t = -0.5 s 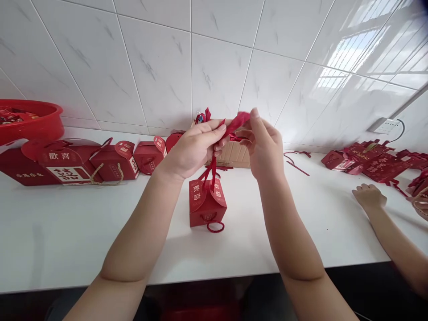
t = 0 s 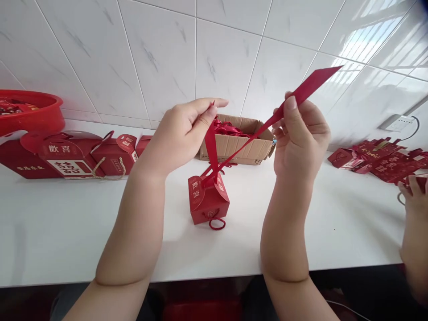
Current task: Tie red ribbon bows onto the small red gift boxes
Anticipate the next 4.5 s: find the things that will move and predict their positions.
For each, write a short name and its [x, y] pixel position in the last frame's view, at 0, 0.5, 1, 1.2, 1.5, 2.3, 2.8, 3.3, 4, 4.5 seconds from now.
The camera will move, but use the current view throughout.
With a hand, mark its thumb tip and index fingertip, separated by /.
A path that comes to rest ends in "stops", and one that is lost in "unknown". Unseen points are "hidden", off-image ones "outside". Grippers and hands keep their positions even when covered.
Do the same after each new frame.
small red gift box with cord handle: [209, 198] [209, 198] [209, 198] [209, 198] [209, 198] [220, 201] [229, 204] [229, 201] [221, 199] [224, 198]
red satin ribbon: [234, 156] [232, 137] [229, 138] [227, 136] [222, 137] [218, 152] [225, 142] [221, 133] [212, 135] [224, 129]
left hand: [215, 108]/[225, 104] [246, 120]/[252, 113] [235, 130]/[240, 93] [233, 124]/[244, 98] [228, 111]/[240, 90] [235, 116]/[229, 123] [235, 110]/[230, 115] [228, 98]/[218, 97] [221, 93]/[210, 92] [240, 89]/[226, 89]
right hand: [289, 101]/[281, 101] [240, 111]/[237, 106] [232, 122]/[224, 124] [234, 131]/[238, 113] [238, 123]/[235, 126] [275, 109]/[271, 110] [269, 111]/[266, 113] [263, 108]/[261, 117] [252, 112]/[252, 123] [250, 111]/[249, 122]

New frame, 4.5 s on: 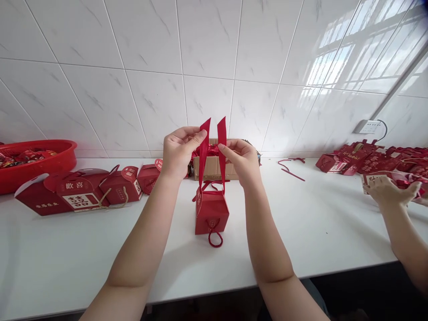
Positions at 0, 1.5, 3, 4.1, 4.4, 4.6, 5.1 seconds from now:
red satin ribbon: [203, 158] [205, 163] [212, 190] [213, 199] stops
left hand: [209, 132]/[202, 131] [213, 145]/[209, 143] [172, 186]/[171, 193] [210, 201]/[211, 198] [211, 202]/[209, 204] stops
right hand: [219, 144]/[223, 149] [204, 157]/[211, 166] [262, 187]/[261, 195] [218, 209]/[215, 199] [221, 200]/[219, 201] stops

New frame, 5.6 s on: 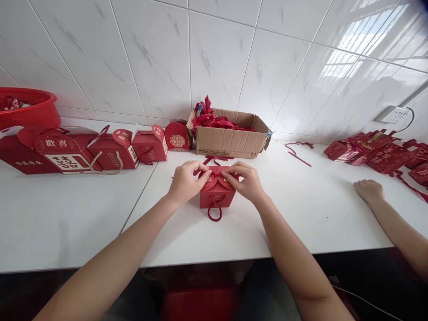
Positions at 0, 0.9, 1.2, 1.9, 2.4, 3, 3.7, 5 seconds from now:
small red gift box with cord handle: [217, 190] [217, 190] [217, 190] [217, 190] [217, 190] [217, 190] [217, 190] [225, 196]
red satin ribbon: [217, 173] [217, 176] [220, 178] [228, 174] [225, 174] [227, 172] [224, 173] [223, 175]
left hand: [209, 171]/[208, 175] [209, 176]/[205, 181] [209, 176]/[205, 181] [215, 180]/[212, 184] [221, 171]/[219, 167] [229, 164]/[224, 166] [219, 178]/[217, 176] [222, 156]/[216, 161]
right hand: [224, 174]/[223, 177] [227, 176]/[228, 179] [230, 171]/[237, 187] [235, 170]/[227, 167] [228, 173]/[222, 166] [225, 172]/[232, 169] [224, 176]/[226, 177] [221, 173]/[221, 185]

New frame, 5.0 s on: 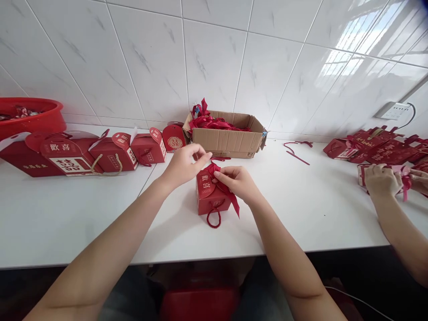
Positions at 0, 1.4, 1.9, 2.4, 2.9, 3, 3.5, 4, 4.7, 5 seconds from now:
small red gift box with cord handle: [213, 193] [208, 195] [205, 196] [206, 195] [205, 198] [205, 199] [203, 200] [202, 195] [205, 197] [205, 199]
left hand: [214, 156]/[209, 161] [212, 176]/[207, 173] [209, 175]/[206, 171] [209, 177]/[207, 173] [209, 173]/[205, 169] [210, 173]/[205, 168] [210, 180]/[209, 178] [203, 175]/[208, 176] stops
right hand: [214, 172]/[214, 183] [213, 175]/[211, 176] [209, 180]/[208, 176] [213, 180]/[208, 176] [212, 177]/[209, 181] [211, 176]/[209, 182] [210, 176]/[206, 180] [215, 179]/[212, 179] [220, 178]/[217, 173] [219, 178]/[210, 177]

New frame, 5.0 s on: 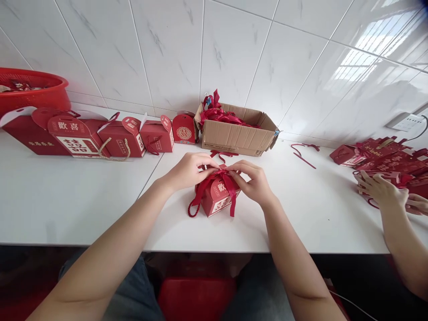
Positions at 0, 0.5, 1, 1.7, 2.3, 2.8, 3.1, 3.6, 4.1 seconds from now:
red satin ribbon: [222, 172] [217, 173] [215, 174] [218, 173] [211, 178] [217, 172] stops
left hand: [216, 169]/[220, 172] [209, 168]/[210, 170] [219, 164]/[212, 169] [217, 166]/[213, 169] [217, 165]/[212, 168] stops
right hand: [232, 172]/[223, 171] [236, 174]/[219, 172] [234, 174]/[218, 174] [233, 178]/[216, 171] [230, 183]/[211, 180] [232, 178]/[220, 171] [233, 179]/[217, 177] [228, 175]/[220, 170] [231, 176]/[217, 174]

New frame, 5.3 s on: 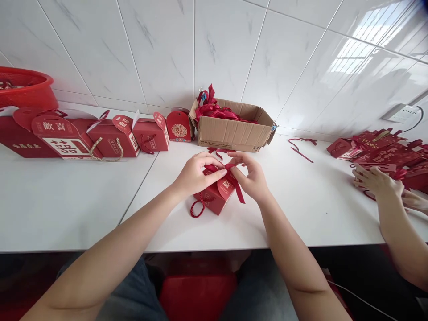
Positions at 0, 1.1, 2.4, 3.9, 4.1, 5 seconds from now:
small red gift box with cord handle: [216, 192] [216, 192] [216, 192] [292, 151] [288, 158] [298, 152]
red satin ribbon: [226, 169] [226, 171] [221, 173] [297, 139] [294, 148] [304, 142]
small red gift box with open flaps: [151, 133] [151, 133] [151, 133] [151, 133] [151, 133] [180, 124]
left hand: [226, 172]/[225, 170] [225, 175]/[223, 177] [214, 152]/[199, 172] [197, 157]/[197, 158] [195, 159]/[193, 157] [181, 123]/[177, 108]
right hand: [233, 168]/[228, 156] [235, 166]/[230, 167] [236, 171]/[227, 160] [278, 152]/[312, 153] [274, 157]/[305, 162] [279, 163]/[300, 157]

